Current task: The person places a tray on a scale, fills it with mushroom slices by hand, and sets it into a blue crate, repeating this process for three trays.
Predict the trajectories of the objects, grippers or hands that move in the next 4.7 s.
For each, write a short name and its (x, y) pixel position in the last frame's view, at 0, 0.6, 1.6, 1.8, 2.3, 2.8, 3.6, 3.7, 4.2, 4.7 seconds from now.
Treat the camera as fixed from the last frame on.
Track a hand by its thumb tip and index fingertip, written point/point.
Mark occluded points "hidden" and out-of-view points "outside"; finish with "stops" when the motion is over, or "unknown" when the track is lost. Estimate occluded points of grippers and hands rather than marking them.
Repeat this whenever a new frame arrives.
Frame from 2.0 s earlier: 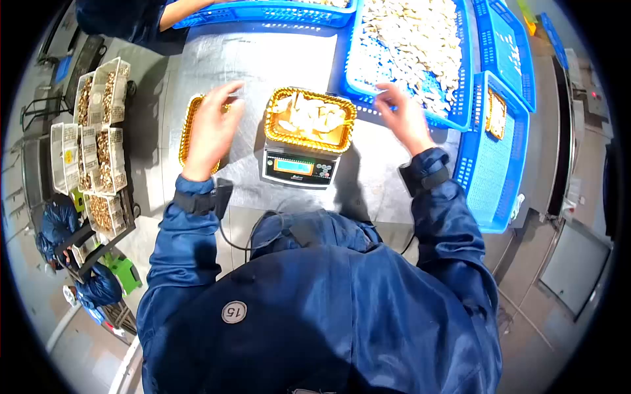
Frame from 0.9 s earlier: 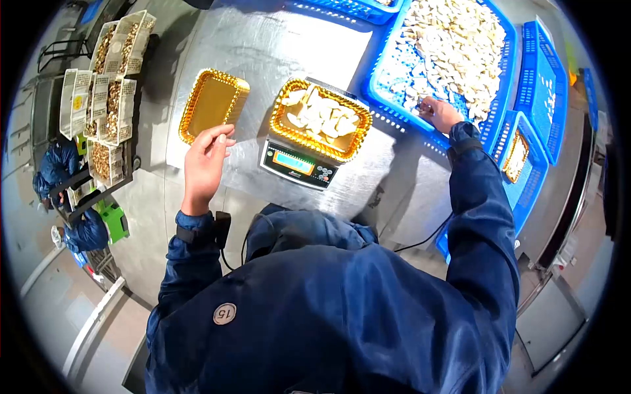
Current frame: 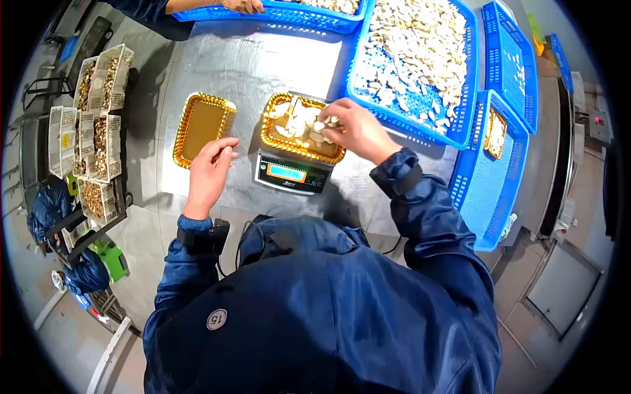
gold tray of mushroom slices: (303, 127) (303, 127) (305, 128) (296, 129) (271, 131) (287, 130) stops
digital scale: (295, 165) (295, 165) (293, 167) (286, 169) (270, 164) (274, 168) stops
large blue basket of mushroom slices: (413, 62) (413, 62) (413, 62) (413, 62) (413, 62) (421, 65) (419, 95) (418, 90) stops
left hand: (229, 149)/(235, 140) (217, 153)/(222, 143) (243, 139)/(258, 144) (235, 140)/(249, 147) (217, 142)/(228, 146) (405, 144)/(426, 120) (406, 190)/(419, 177) (401, 163)/(407, 150) (204, 127)/(210, 117) (190, 141)/(195, 131)
right hand: (327, 133)/(322, 119) (409, 130)/(409, 120) (340, 176)/(332, 162) (331, 177)/(326, 166) (441, 173)/(450, 159) (469, 181)/(480, 168) (416, 162)/(429, 137) (410, 158)/(423, 130) (364, 154)/(367, 131) (386, 139)/(390, 137)

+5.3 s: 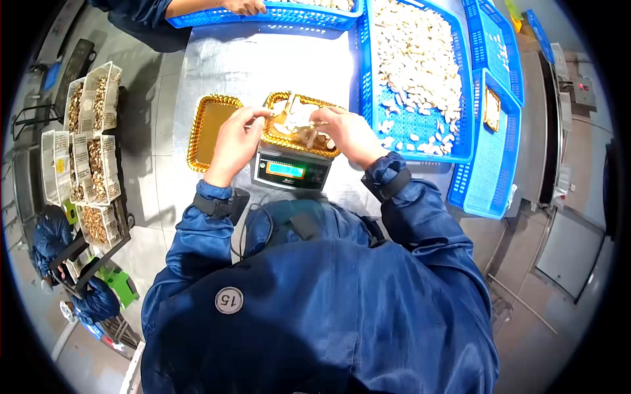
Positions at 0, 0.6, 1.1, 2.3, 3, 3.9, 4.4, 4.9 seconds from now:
left hand: (260, 120)/(267, 113) (226, 105)/(232, 95) (287, 115)/(298, 106) (248, 110)/(251, 102) (258, 114)/(262, 107) (269, 121)/(264, 96) (258, 119)/(258, 95) (290, 133)/(300, 116)
right hand: (318, 128)/(314, 120) (409, 104)/(404, 90) (415, 112)/(416, 99) (345, 114)/(346, 101) (342, 123)/(341, 115) (407, 124)/(411, 122) (422, 121)/(425, 117) (335, 139)/(337, 131)

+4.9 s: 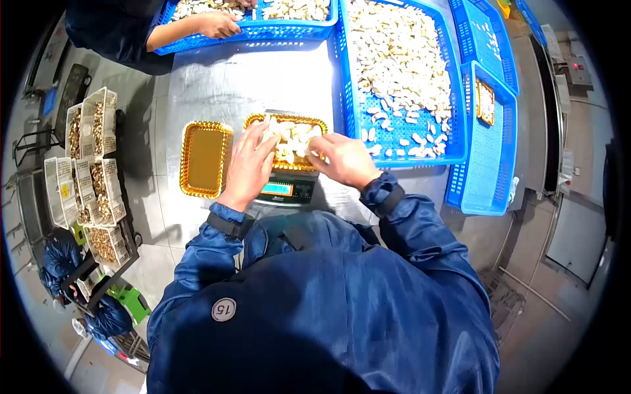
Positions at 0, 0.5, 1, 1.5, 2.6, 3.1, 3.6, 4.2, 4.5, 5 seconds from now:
white mushroom slice: hidden hidden hidden hidden hidden hidden (295, 127) (346, 111) (401, 139) hidden
left hand: (270, 155)/(277, 137) (223, 143)/(227, 126) (230, 145)/(232, 131) (270, 154)/(266, 142) (264, 141)/(261, 123) (267, 129)/(262, 122) (254, 139)/(252, 130) (269, 141)/(271, 131) (275, 136)/(276, 128) (252, 130)/(254, 122)
right hand: (315, 157)/(316, 148) (339, 145)/(339, 138) (333, 148)/(335, 147) (307, 165)/(310, 158) (285, 127)/(279, 119) (305, 121)/(304, 116) (296, 128)/(300, 123) (351, 116)/(350, 112) (396, 136)/(399, 140) (379, 125)/(394, 123)

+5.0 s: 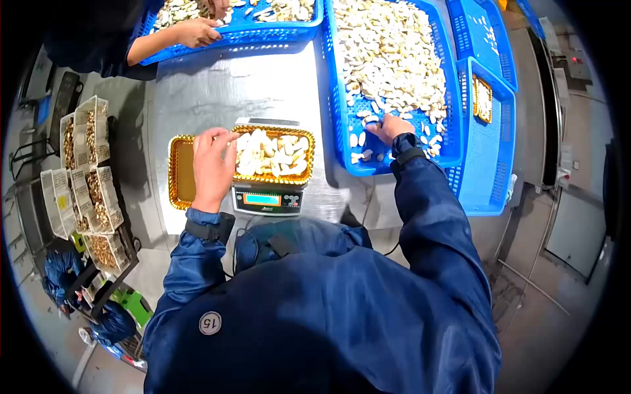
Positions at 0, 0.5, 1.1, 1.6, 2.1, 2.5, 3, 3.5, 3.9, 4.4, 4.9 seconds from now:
left hand: (234, 145)/(235, 137) (230, 152)/(230, 143) (244, 166)/(246, 153) (252, 166)/(251, 143) (251, 163)/(246, 147) (247, 165)/(241, 141) (242, 164)/(237, 142) (254, 170)/(245, 140) unknown
right hand: (369, 129)/(385, 125) (366, 139)/(371, 134) (285, 142)/(285, 132) (278, 144)/(279, 138) (275, 142)/(275, 137) (258, 154)/(262, 151) (274, 146)/(264, 141) (262, 153)/(263, 147) (268, 157)/(265, 151) (312, 133)/(310, 127) (318, 149)/(316, 143)

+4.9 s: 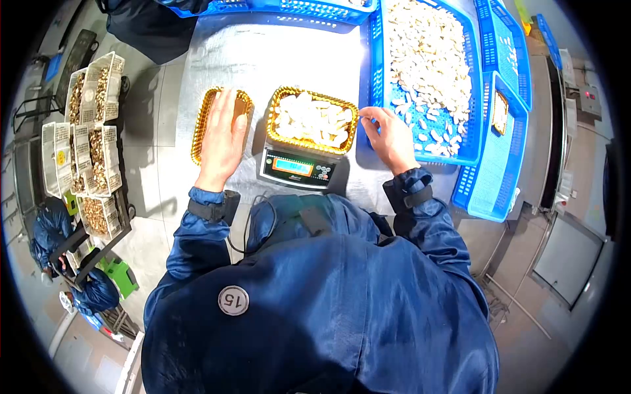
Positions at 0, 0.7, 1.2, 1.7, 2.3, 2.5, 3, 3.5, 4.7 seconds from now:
left hand: (241, 116)/(232, 89) (270, 132)/(265, 108) (267, 127)/(265, 100) (285, 126)/(289, 103) (273, 133)/(275, 111) (273, 135)/(283, 115) (276, 138)/(286, 126) (293, 135)/(289, 103) (228, 120)/(219, 96)
right hand: (367, 121)/(365, 115) (359, 131)/(365, 127) (364, 119)/(367, 118) (344, 114)/(343, 109) (309, 104)/(305, 98) (301, 98)/(303, 95) (314, 105)/(309, 97) (329, 107)/(327, 96) (364, 137)/(367, 130)

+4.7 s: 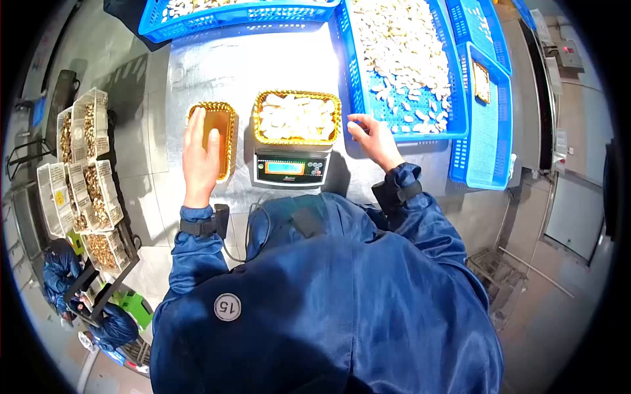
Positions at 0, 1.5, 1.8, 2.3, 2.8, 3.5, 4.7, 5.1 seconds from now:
gold tray of mushroom slices: (297, 117) (510, 107) (499, 95) stops
empty gold tray with black underside: (213, 138) (213, 138) (213, 138) (213, 138) (210, 141) (208, 141) (267, 115) (263, 115)
left hand: (213, 131)/(202, 110) (360, 127)/(347, 118) (370, 122)/(358, 116) (382, 111)/(372, 105) (187, 162)/(180, 160) (185, 158)/(177, 160) (280, 118)/(220, 79) (272, 114)/(221, 80)
right hand: (349, 126)/(351, 120) (504, 123)/(502, 125) (494, 110)/(492, 111) (502, 116)/(503, 112) (466, 107)/(468, 94) (334, 131)/(325, 128) (289, 108)/(280, 108) (282, 120)/(277, 112)

